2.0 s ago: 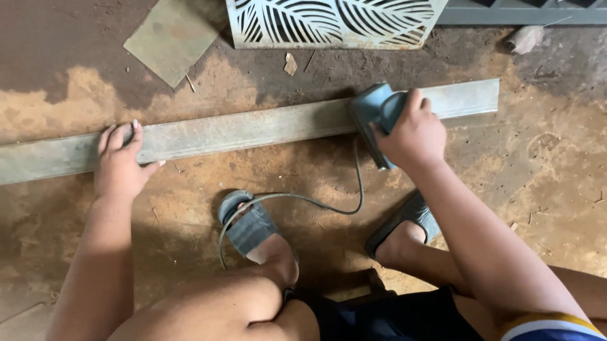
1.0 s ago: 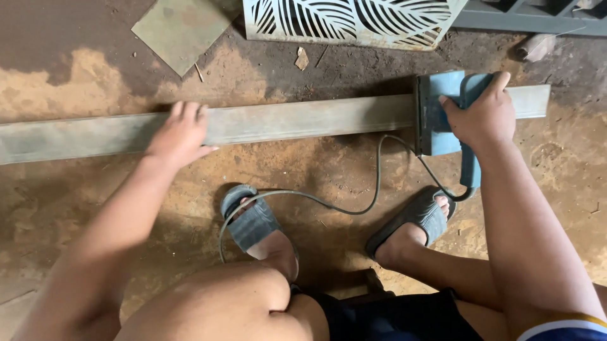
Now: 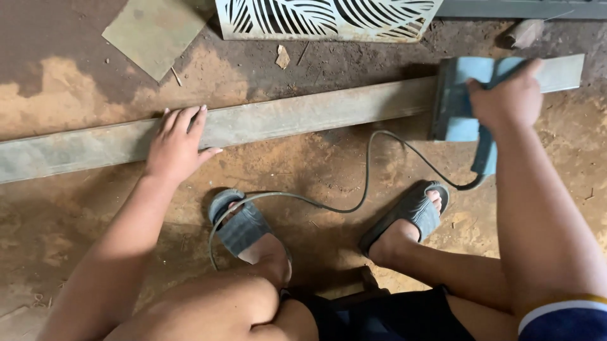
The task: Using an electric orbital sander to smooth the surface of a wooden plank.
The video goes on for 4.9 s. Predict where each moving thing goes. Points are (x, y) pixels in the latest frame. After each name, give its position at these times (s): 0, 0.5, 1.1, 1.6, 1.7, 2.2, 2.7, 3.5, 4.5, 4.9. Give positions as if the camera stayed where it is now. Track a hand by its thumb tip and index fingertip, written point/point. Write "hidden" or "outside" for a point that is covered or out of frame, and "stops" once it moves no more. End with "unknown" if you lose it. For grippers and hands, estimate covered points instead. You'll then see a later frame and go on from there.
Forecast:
blue electric orbital sander: (467, 102) (382, 94) (292, 98) (396, 106) (428, 106) (388, 96) (319, 112) (447, 100) (451, 97) (424, 105)
long gray plank: (289, 116) (288, 115) (276, 119) (289, 114) (288, 114) (286, 117) (283, 116) (288, 116) (304, 108) (319, 104)
left hand: (219, 151)/(202, 104) (218, 152)/(202, 106) (219, 152)/(203, 107) (219, 150)/(202, 105) (219, 151)/(202, 105) (219, 151)/(202, 106) (213, 152)/(201, 110) (180, 163)/(170, 109) (231, 145)/(229, 96) (248, 144)/(249, 93)
right hand: (467, 82)/(519, 67) (374, 85)/(424, 55) (287, 113)/(316, 77) (386, 101)/(441, 75) (417, 94)/(473, 73) (378, 87)/(440, 52) (316, 139)/(349, 99) (443, 82)/(514, 55) (448, 78)/(509, 56) (415, 90)/(469, 67)

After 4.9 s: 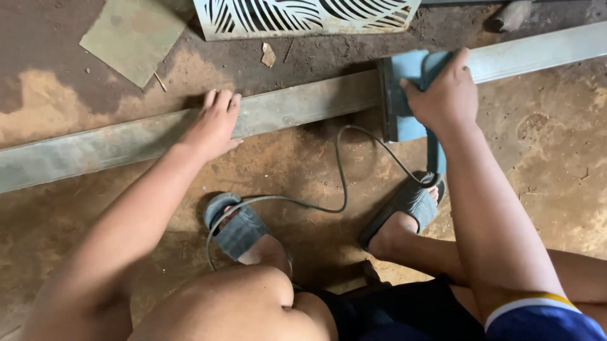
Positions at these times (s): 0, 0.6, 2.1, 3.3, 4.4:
blue electric orbital sander: (414, 97) (425, 89) (418, 91) (403, 92) (251, 107)
long gray plank: (308, 102) (320, 105) (299, 108) (294, 107) (330, 105)
left hand: (239, 147)/(236, 96) (282, 129)/(295, 84) (216, 143)/(199, 95) (228, 138)/(205, 89) (171, 143)/(135, 93)
right hand: (404, 82)/(457, 56) (418, 76)/(468, 53) (424, 91)/(441, 64) (397, 78)/(441, 53) (264, 127)/(262, 85)

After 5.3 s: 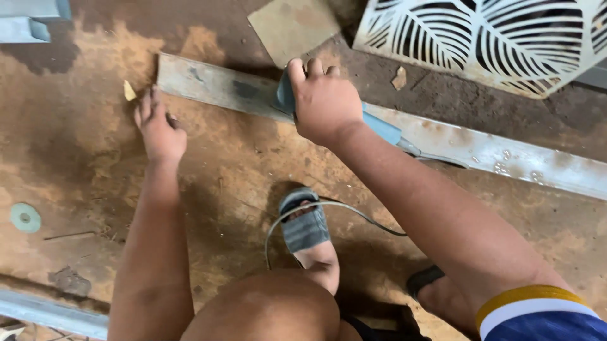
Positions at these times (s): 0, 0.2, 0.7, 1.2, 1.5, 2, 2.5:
blue electric orbital sander: (292, 97) (264, 87) (219, 96) (271, 95) (294, 92) (360, 102) (359, 109)
left hand: (169, 119)/(153, 86) (169, 121)/(158, 88) (174, 121)/(162, 90) (182, 119)/(161, 89) (224, 123)/(222, 90) (256, 131)/(275, 103) (266, 130)/(275, 97)
right hand: (310, 105)/(303, 71) (281, 98)/(273, 61) (235, 98)/(227, 67) (282, 114)/(286, 61) (300, 113)/(312, 68) (364, 121)/(382, 84) (363, 136)/(381, 90)

